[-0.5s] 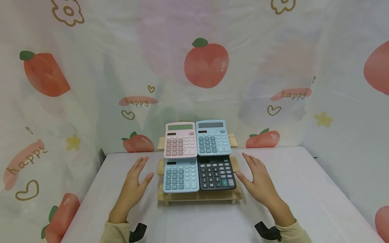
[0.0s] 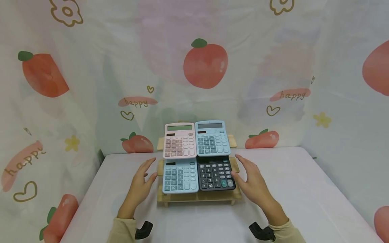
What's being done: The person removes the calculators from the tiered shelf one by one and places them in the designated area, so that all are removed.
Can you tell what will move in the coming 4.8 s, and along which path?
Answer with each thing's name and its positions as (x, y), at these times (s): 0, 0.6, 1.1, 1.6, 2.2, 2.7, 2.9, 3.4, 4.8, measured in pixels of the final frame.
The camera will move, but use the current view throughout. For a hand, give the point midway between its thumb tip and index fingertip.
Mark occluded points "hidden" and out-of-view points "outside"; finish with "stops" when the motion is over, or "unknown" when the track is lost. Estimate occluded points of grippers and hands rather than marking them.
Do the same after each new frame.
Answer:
black calculator: (216, 173) (216, 173) (216, 173) (216, 174) (216, 174) (220, 176) (221, 177) (224, 177) (242, 178)
right hand: (240, 163) (236, 167) (236, 169) (237, 168) (237, 169) (240, 171) (242, 171) (244, 172) (262, 170)

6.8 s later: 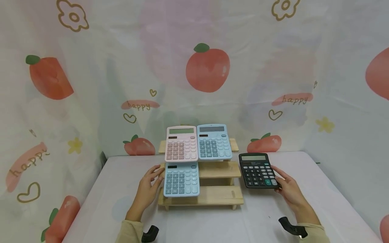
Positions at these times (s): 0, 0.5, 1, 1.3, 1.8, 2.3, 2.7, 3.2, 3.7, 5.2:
right hand: (279, 170) (280, 172) (278, 173) (277, 174) (279, 174) (280, 174) (278, 173) (277, 173) (279, 169) (255, 165)

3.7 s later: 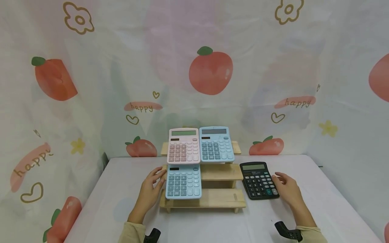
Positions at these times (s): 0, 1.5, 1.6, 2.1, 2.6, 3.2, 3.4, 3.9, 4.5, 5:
right hand: (281, 172) (257, 168) (254, 170) (242, 175) (227, 184) (215, 185) (212, 181) (208, 178) (206, 178) (211, 181)

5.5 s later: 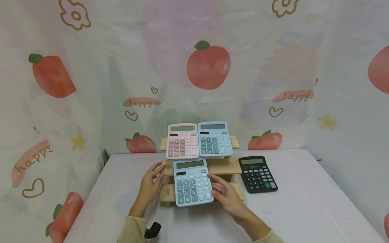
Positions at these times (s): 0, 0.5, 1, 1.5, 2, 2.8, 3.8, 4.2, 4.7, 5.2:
light blue calculator: (193, 182) (201, 188) (213, 190) (224, 192) (240, 190) (261, 183) (280, 175) (285, 173) (290, 168) (289, 169)
right hand: (215, 182) (224, 187) (236, 189) (248, 190) (264, 189) (285, 183) (303, 176) (308, 173) (312, 168) (312, 169)

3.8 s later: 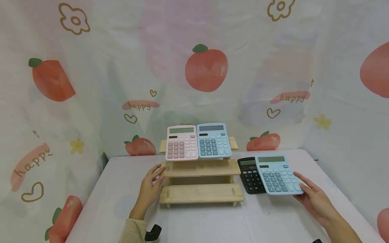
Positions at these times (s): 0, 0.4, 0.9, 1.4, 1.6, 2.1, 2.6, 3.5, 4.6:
light blue calculator: (278, 175) (283, 172) (288, 168) (288, 169) (287, 170) (286, 172) stops
right hand: (301, 176) (306, 172) (310, 167) (310, 168) (310, 169) (309, 171) (309, 174) stops

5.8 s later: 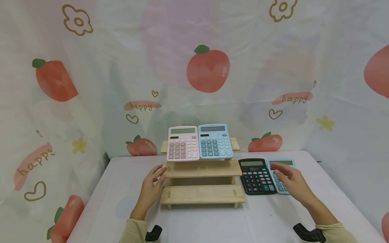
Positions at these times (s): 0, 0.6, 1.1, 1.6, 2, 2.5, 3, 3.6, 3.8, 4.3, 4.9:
light blue calculator: (215, 141) (215, 141) (215, 141) (215, 141) (215, 141) (215, 141) (215, 141) (216, 141) (216, 142) (217, 144) (221, 148)
right hand: (278, 166) (264, 163) (252, 161) (243, 159) (240, 154) (238, 151) (238, 148) (238, 148) (239, 149) (240, 151) (244, 155)

